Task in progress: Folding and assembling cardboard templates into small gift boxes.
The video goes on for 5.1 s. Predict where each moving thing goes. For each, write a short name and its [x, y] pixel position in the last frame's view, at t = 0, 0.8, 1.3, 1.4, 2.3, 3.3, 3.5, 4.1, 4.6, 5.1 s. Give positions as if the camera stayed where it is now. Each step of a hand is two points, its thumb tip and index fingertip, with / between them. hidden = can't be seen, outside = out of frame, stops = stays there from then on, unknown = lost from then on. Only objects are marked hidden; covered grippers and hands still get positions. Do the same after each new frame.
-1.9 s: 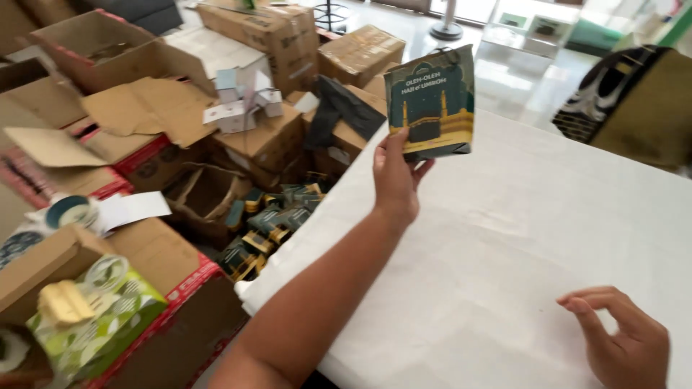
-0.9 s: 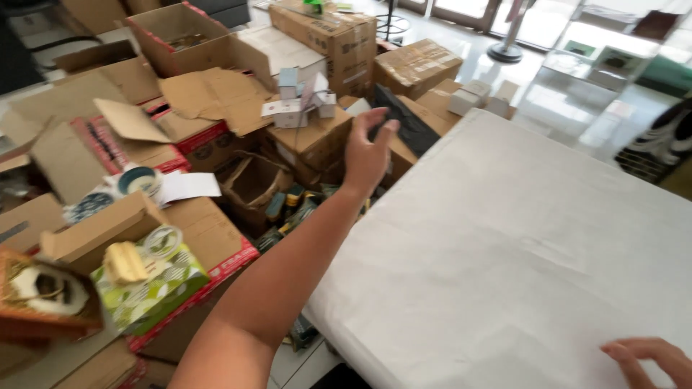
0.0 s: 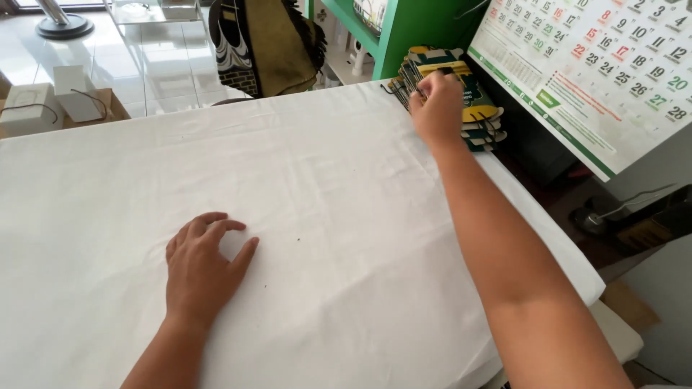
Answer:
green and yellow gift box: [467, 95] [462, 87] [265, 153] [217, 205] [209, 239] [242, 211] [252, 218] [229, 226] [233, 235] [215, 241]
left hand: [254, 239]/[241, 230] [251, 239]/[240, 230] [195, 216]/[202, 198] [164, 221]/[204, 196] [198, 213]/[149, 173] [261, 231]/[258, 215] [195, 219]/[209, 202] [215, 224]/[222, 209] [250, 242]/[229, 224] [260, 242]/[207, 202]
right hand: [414, 97]/[422, 91] [443, 94]/[443, 90] [332, 144]/[334, 137] [297, 177]/[293, 172] [285, 205]/[265, 180] [288, 206]/[293, 190] [321, 185]/[317, 170] [277, 217]/[277, 202] [279, 231]/[283, 203] [264, 256]/[274, 177]

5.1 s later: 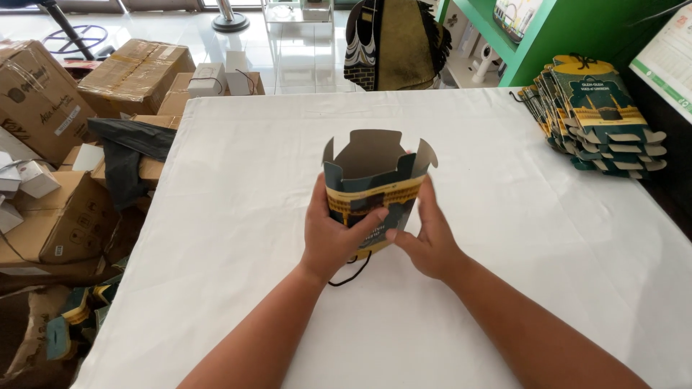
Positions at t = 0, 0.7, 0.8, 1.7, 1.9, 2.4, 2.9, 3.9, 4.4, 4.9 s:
green and yellow gift box: [374, 194] [383, 209] [383, 211] [396, 216] [392, 217] [395, 224] [405, 210] [389, 189] stops
left hand: [387, 212]/[352, 168] [394, 236]/[320, 168] [387, 233]/[356, 197] [361, 217]/[374, 211] [362, 216]/[373, 210] [352, 207]/[367, 201] [412, 262]/[408, 223] [382, 219]/[385, 206] [386, 221]/[382, 210] [383, 229]/[383, 203]
right hand: [382, 226]/[408, 159] [394, 221]/[391, 193] [396, 222]/[391, 196] [406, 230]/[427, 212] [414, 223]/[432, 211] [459, 241]/[461, 211] [413, 254]/[434, 218] [395, 213]/[389, 189] [392, 222]/[387, 207] [387, 234]/[414, 202]

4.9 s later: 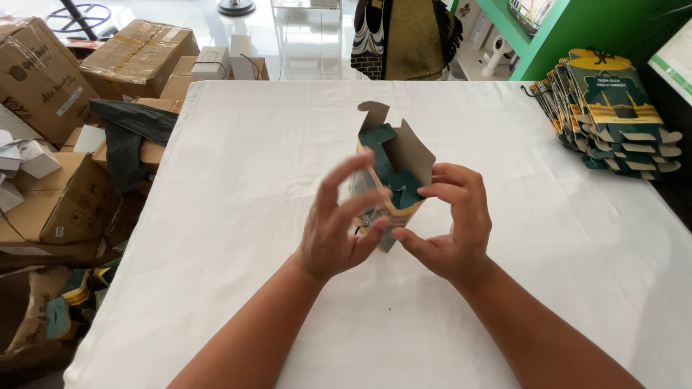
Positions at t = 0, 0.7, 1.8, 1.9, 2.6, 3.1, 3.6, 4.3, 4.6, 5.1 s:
green and yellow gift box: [394, 182] [399, 188] [394, 193] [393, 192] [406, 174] [409, 180] [408, 182] [411, 184] [407, 186] [395, 184]
left hand: [389, 220]/[391, 194] [407, 234]/[400, 200] [395, 233]/[400, 212] [397, 232]/[401, 215] [386, 204]/[381, 187] [385, 201]/[381, 185] [396, 207]/[394, 183] [393, 208]/[391, 185] [392, 205]/[397, 185] [386, 206]/[373, 176]
right hand: [394, 226]/[422, 195] [412, 205]/[409, 199] [410, 225]/[415, 209] [410, 226]/[413, 215] [396, 241]/[388, 208] [411, 200]/[424, 181] [416, 189]/[418, 194] [412, 200]/[421, 206] [408, 199]/[415, 172] [422, 195]/[425, 168]

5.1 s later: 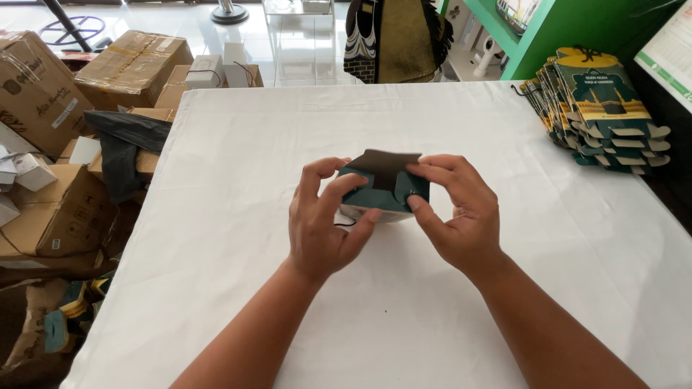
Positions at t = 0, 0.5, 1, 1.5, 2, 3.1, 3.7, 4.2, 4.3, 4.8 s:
green and yellow gift box: [384, 187] [386, 188] [384, 198] [375, 195] [373, 194] [361, 191] [378, 195] [406, 222] [409, 225] [398, 211]
left hand: [375, 209]/[362, 180] [385, 209]/[390, 196] [379, 207]/[386, 210] [371, 209]/[372, 212] [373, 203]/[365, 218] [339, 177]/[326, 157] [398, 245]/[373, 191] [401, 264]/[401, 226] [401, 265]/[407, 227] [393, 252]/[390, 220]
right hand: [411, 197]/[413, 170] [408, 196]/[416, 179] [413, 207]/[410, 180] [396, 215]/[408, 199] [394, 218]/[406, 200] [381, 229]/[431, 155] [408, 241]/[410, 184] [433, 187]/[435, 178] [442, 181]/[442, 184] [400, 215]/[406, 180]

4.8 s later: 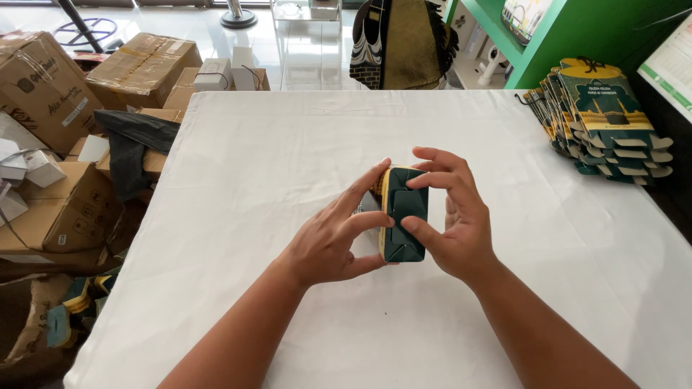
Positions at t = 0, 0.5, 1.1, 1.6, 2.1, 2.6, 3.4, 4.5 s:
green and yellow gift box: [401, 214] [403, 214] [393, 200] [383, 187] [381, 193] [372, 173] [389, 184] [373, 198]
left hand: [395, 254]/[393, 222] [398, 255]/[390, 222] [403, 242]/[387, 208] [375, 211]/[351, 153] [375, 213]/[363, 181] [356, 191]/[328, 162] [388, 212]/[352, 161] [383, 228]/[361, 193]
right hand: [404, 218]/[409, 183] [409, 204]/[423, 191] [391, 258]/[433, 151] [408, 209]/[443, 148] [409, 206]/[417, 168] [417, 224]/[440, 180] [392, 211]/[411, 167] [390, 184]/[390, 180]

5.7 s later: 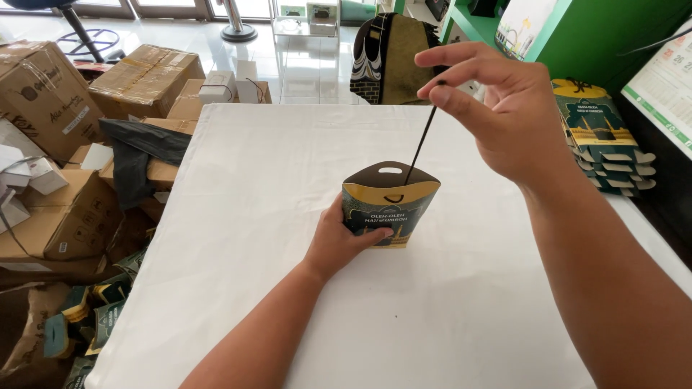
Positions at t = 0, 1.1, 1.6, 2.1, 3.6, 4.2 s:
green and yellow gift box: [387, 207] [386, 211] [388, 211] [387, 211] [401, 213] [400, 216]
left hand: [388, 232]/[370, 194] [386, 219]/[383, 191] [372, 213]/[371, 199] [370, 212]/[358, 195] [383, 207]/[378, 199] [376, 208]/[379, 205]
right hand: [430, 88]/[427, 94] [412, 206]/[409, 184] [418, 209]/[411, 193] [414, 212]/[421, 188] [417, 212]/[418, 200] [437, 204]/[409, 195]

